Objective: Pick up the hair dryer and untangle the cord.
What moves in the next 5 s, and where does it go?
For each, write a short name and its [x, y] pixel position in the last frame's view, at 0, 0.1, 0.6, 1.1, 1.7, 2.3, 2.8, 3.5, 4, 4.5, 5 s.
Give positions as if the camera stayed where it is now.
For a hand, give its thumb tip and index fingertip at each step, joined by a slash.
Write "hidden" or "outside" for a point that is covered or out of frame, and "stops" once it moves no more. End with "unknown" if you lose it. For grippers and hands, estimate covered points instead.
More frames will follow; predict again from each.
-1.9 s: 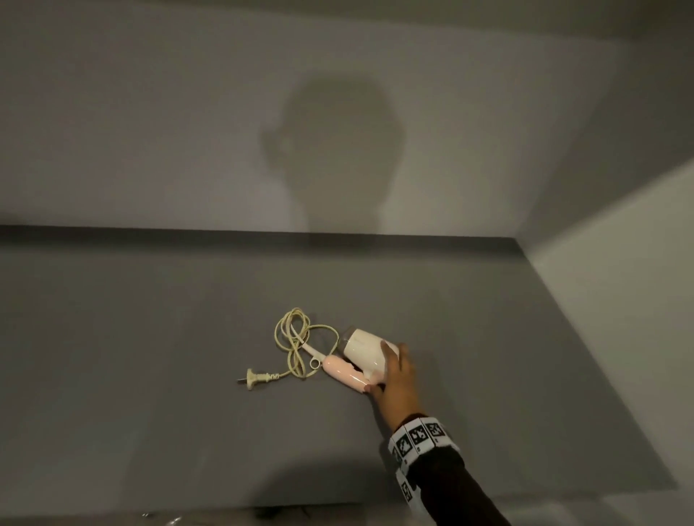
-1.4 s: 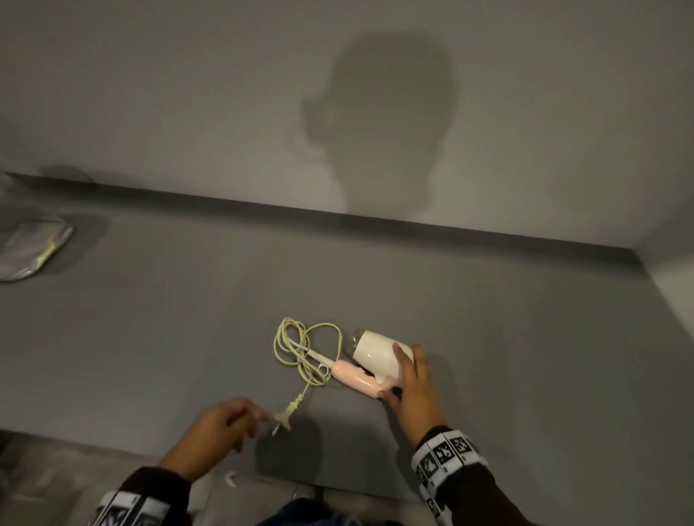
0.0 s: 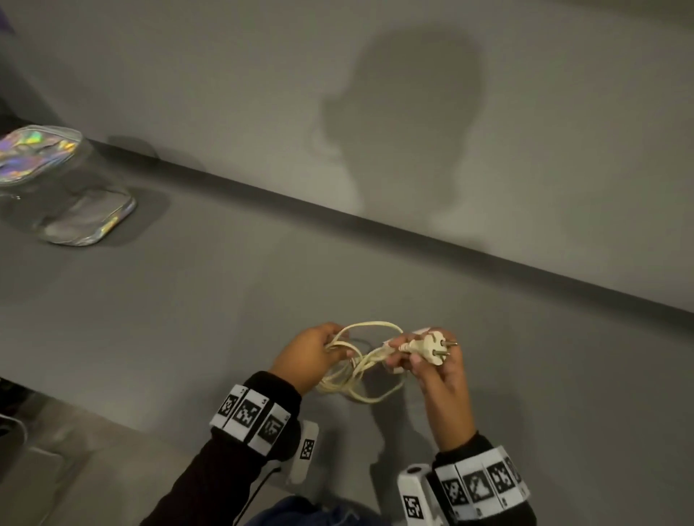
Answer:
white and pink hair dryer with cord: [393, 360] [394, 365] [412, 381] [406, 360] [432, 349] [436, 352] [435, 336] [442, 344] [434, 342] [439, 334] [455, 324]
left hand: [352, 351]/[351, 337] [352, 337]/[348, 342] [367, 329]/[374, 340] [384, 347]/[378, 351] [420, 338]/[413, 350] [396, 340]/[421, 325] [429, 291]/[446, 309] [356, 293]/[364, 294] [425, 359]/[430, 354] [413, 320]/[415, 337] [467, 366]/[459, 335]
right hand: [415, 346]/[418, 337] [427, 340]/[429, 333] [421, 356]/[442, 341] [423, 342]/[447, 327] [454, 344]/[459, 335] [493, 328]/[470, 343] [436, 336]/[428, 341] [489, 347]/[473, 315] [455, 336]/[468, 310] [457, 342]/[454, 337] [438, 340]/[438, 326]

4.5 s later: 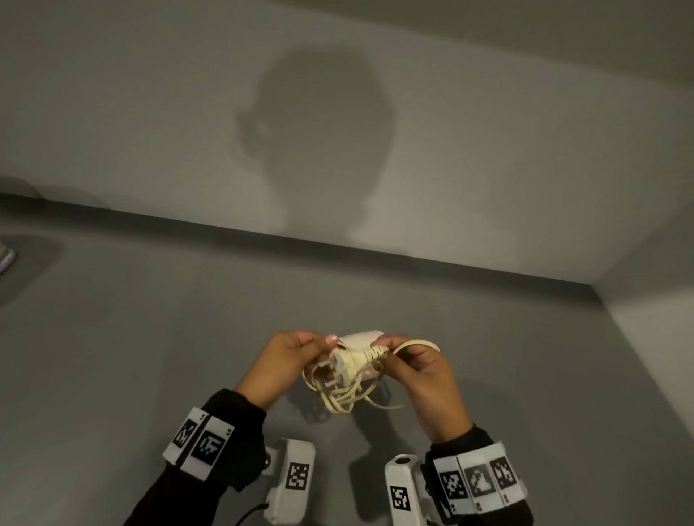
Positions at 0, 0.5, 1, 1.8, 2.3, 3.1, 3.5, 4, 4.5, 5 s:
white and pink hair dryer with cord: [360, 349] [373, 337] [373, 348] [358, 346] [370, 344] [376, 346] [382, 344] [377, 345] [367, 348] [377, 358]
left hand: [335, 339]/[339, 356] [384, 379]/[377, 348] [339, 339]/[342, 357] [339, 343]/[311, 357] [297, 315]/[297, 307] [326, 294]/[346, 271] [376, 335]/[392, 288] [355, 316]/[369, 275] [275, 281]/[268, 252] [338, 329]/[326, 326]
right hand: [379, 354]/[372, 351] [361, 355]/[358, 342] [430, 343]/[430, 371] [367, 337]/[355, 340] [486, 304]/[473, 319] [429, 315]/[412, 323] [398, 332]/[395, 348] [397, 329]/[391, 347] [439, 321]/[425, 329] [416, 301]/[398, 313]

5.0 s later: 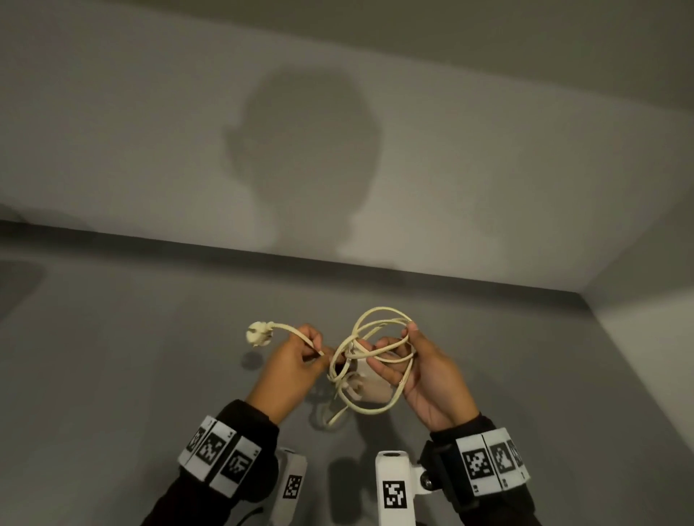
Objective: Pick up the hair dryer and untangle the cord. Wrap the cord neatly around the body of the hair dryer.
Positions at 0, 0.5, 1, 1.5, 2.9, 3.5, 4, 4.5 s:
white and pink hair dryer with cord: [371, 382] [374, 383] [366, 378] [359, 374] [334, 402] [349, 413] [314, 398] [287, 384]
left hand: [330, 353]/[318, 351] [355, 394]/[333, 370] [340, 349]/[344, 353] [318, 335]/[328, 349] [281, 322]/[294, 328] [364, 353]/[360, 354] [305, 336]/[317, 322] [298, 314]/[301, 320]
right hand: [408, 322]/[391, 336] [399, 304]/[390, 310] [335, 383]/[340, 368] [421, 334]/[410, 328] [550, 350]/[539, 360] [469, 190]/[450, 177] [551, 306]/[546, 274] [443, 384]/[444, 367]

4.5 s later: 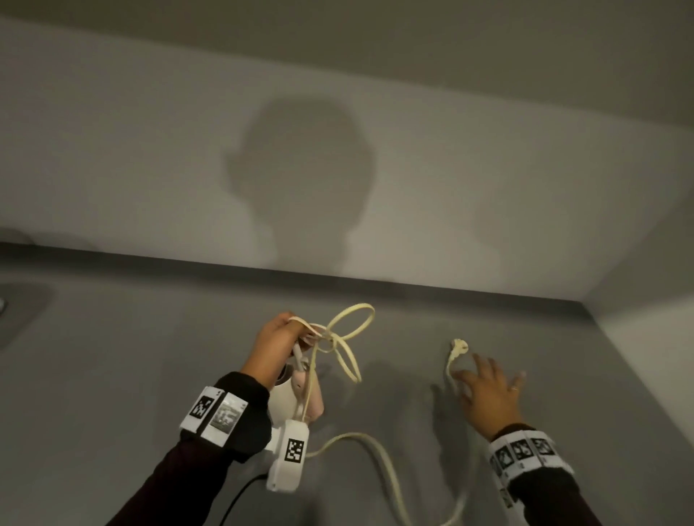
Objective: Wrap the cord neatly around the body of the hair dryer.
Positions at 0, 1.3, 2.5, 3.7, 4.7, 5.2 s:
left hand: [306, 328]/[310, 334] [333, 338]/[340, 337] [316, 335]/[316, 327] [293, 322]/[294, 319] [341, 364]/[334, 332] [305, 334]/[322, 326]
right hand: [450, 395]/[450, 379] [389, 323]/[383, 329] [435, 311]/[441, 295] [437, 286]/[422, 293] [545, 273]/[521, 269] [525, 314]/[505, 312]

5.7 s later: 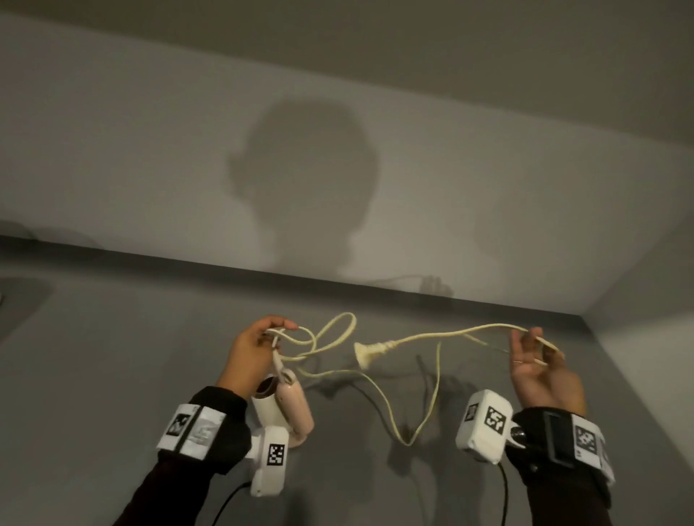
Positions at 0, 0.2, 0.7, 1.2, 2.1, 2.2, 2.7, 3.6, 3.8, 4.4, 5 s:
white and pink hair dryer with cord: [284, 407] [272, 408] [287, 406] [298, 416] [291, 407] [293, 411] [311, 417] [295, 411] [295, 410] [309, 416] [269, 400]
left hand: [273, 344]/[292, 332] [253, 322]/[265, 311] [282, 307]/[313, 334] [316, 333]/[333, 339] [305, 330]/[320, 327] [311, 338]/[323, 338] [331, 341]/[308, 360] [323, 331]/[323, 306] [308, 318]/[318, 302] [333, 341]/[323, 303] [296, 316]/[309, 321]
right hand: [550, 349]/[554, 343] [573, 357]/[567, 350] [459, 339]/[456, 337] [381, 311]/[358, 303] [321, 352]/[314, 347] [333, 345]/[329, 346] [355, 334]/[338, 339] [329, 356]/[343, 347] [340, 344]/[349, 341] [384, 296]/[373, 307] [483, 314]/[476, 323]

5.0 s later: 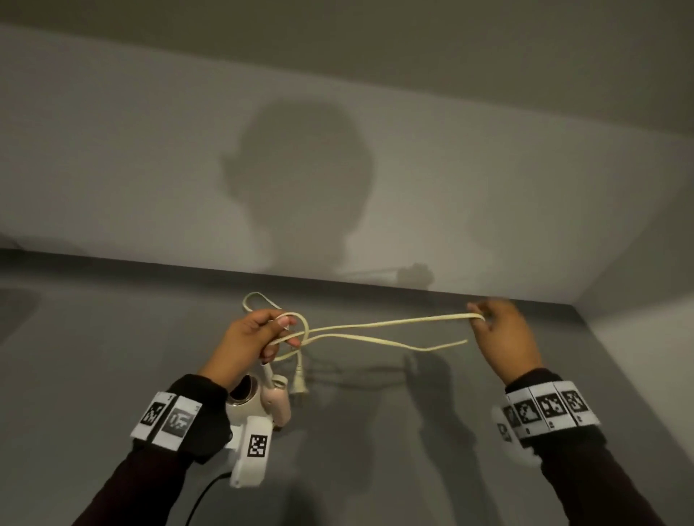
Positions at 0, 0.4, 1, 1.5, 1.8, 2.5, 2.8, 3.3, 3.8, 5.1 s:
white and pink hair dryer with cord: [259, 401] [248, 399] [279, 401] [272, 408] [262, 403] [259, 398] [269, 400] [266, 414] [263, 394] [282, 411]
left hand: [284, 316]/[297, 320] [254, 299]/[266, 305] [290, 310]/[296, 322] [284, 316]/[291, 328] [279, 312]/[287, 325] [262, 304]/[271, 317] [277, 311]/[286, 322] [287, 321]/[295, 328] [273, 305]/[282, 306] [311, 327]/[321, 328]
right hand: [471, 307]/[465, 316] [468, 346]/[478, 330] [411, 385]/[417, 350] [324, 357]/[319, 359] [476, 313]/[471, 307] [571, 371]/[548, 361] [414, 361]/[414, 352] [342, 364]/[328, 361] [374, 386]/[366, 397] [319, 354]/[316, 352]

